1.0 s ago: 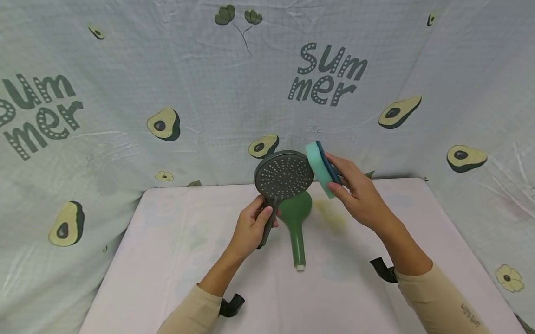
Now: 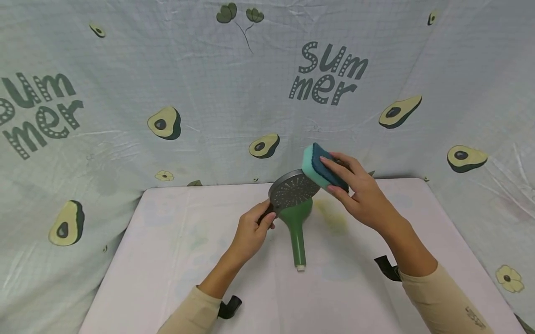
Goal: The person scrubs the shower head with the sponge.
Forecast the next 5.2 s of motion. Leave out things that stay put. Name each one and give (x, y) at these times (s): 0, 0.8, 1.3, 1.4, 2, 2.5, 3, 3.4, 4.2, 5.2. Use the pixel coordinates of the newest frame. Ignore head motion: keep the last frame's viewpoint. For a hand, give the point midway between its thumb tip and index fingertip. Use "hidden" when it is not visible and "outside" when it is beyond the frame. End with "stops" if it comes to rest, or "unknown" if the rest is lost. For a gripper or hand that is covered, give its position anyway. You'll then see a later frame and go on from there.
gray shower head: (290, 193) (279, 198) (294, 179) (293, 177) (276, 189) (279, 189) (278, 184) (275, 176) (274, 174) (267, 172)
blue and teal sponge: (324, 168) (307, 175) (286, 201) (287, 200) (314, 190) (310, 194) (306, 189) (299, 209) (302, 188) (295, 193)
left hand: (272, 205) (275, 204) (272, 207) (271, 205) (269, 198) (273, 194) (271, 185) (268, 180) (267, 176) (260, 172)
right hand: (320, 176) (299, 186) (281, 210) (283, 209) (306, 199) (304, 204) (301, 198) (291, 219) (296, 198) (289, 202)

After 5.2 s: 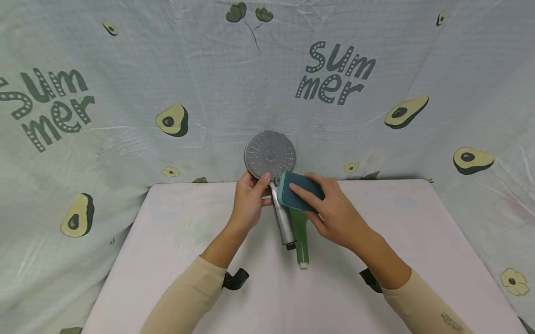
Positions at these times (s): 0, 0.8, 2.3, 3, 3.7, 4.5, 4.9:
blue and teal sponge: (300, 192) (295, 223) (291, 213) (287, 240) (288, 234) (293, 210) (292, 201)
right hand: (294, 201) (289, 228) (288, 220) (288, 242) (288, 238) (289, 215) (290, 205)

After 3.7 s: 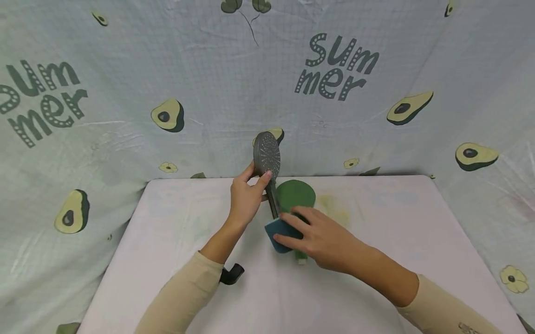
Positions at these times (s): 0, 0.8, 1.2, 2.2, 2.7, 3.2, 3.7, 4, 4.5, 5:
gray shower head: (268, 168) (262, 168) (263, 169) (258, 163) (252, 166) (257, 164) (255, 163) (261, 165) (256, 167) (257, 170)
blue and teal sponge: (285, 234) (290, 210) (289, 200) (281, 238) (296, 232) (283, 237) (295, 226) (304, 221) stops
left hand: (264, 164) (254, 169) (254, 170) (246, 163) (241, 161) (245, 161) (244, 161) (246, 159) (247, 157) (261, 165)
right hand: (285, 238) (286, 215) (287, 205) (278, 247) (291, 240) (279, 248) (290, 233) (300, 226) stops

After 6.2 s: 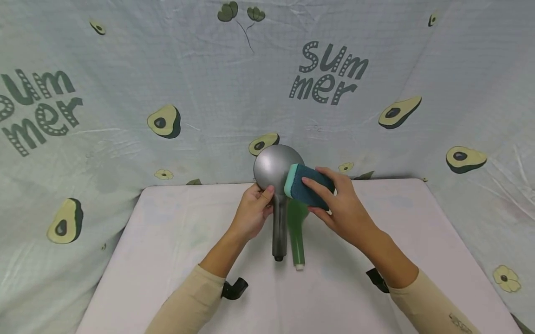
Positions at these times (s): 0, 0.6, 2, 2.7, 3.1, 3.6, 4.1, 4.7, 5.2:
gray shower head: (278, 182) (272, 180) (268, 180) (263, 177) (267, 175) (261, 172) (268, 174) (254, 173) (253, 174)
blue and teal sponge: (308, 186) (288, 238) (287, 216) (285, 233) (287, 190) (295, 236) (292, 207) (299, 234) (273, 248)
left hand: (271, 184) (265, 177) (262, 178) (256, 173) (260, 175) (252, 168) (259, 173) (246, 167) (246, 170)
right hand: (301, 197) (284, 245) (283, 225) (281, 242) (283, 197) (296, 234) (289, 214) (292, 243) (271, 259)

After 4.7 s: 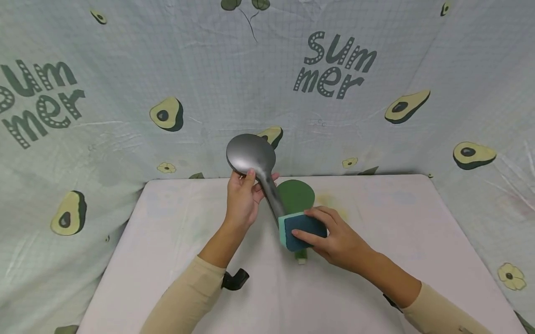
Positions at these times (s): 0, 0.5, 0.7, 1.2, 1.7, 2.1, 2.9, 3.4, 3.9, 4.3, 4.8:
gray shower head: (257, 168) (256, 169) (252, 168) (255, 165) (253, 162) (249, 163) (245, 175) (233, 194) (227, 208) (225, 210) (224, 211)
blue and teal sponge: (302, 230) (276, 243) (283, 241) (291, 236) (297, 228) (296, 232) (316, 218) (335, 204) (351, 200) (368, 193) (378, 194)
left hand: (249, 162) (249, 165) (244, 162) (246, 160) (243, 158) (239, 156) (234, 170) (224, 188) (216, 202) (212, 205) (208, 207)
right hand: (296, 239) (274, 254) (281, 249) (291, 241) (297, 237) (293, 240) (313, 226) (330, 212) (343, 207) (360, 198) (374, 195)

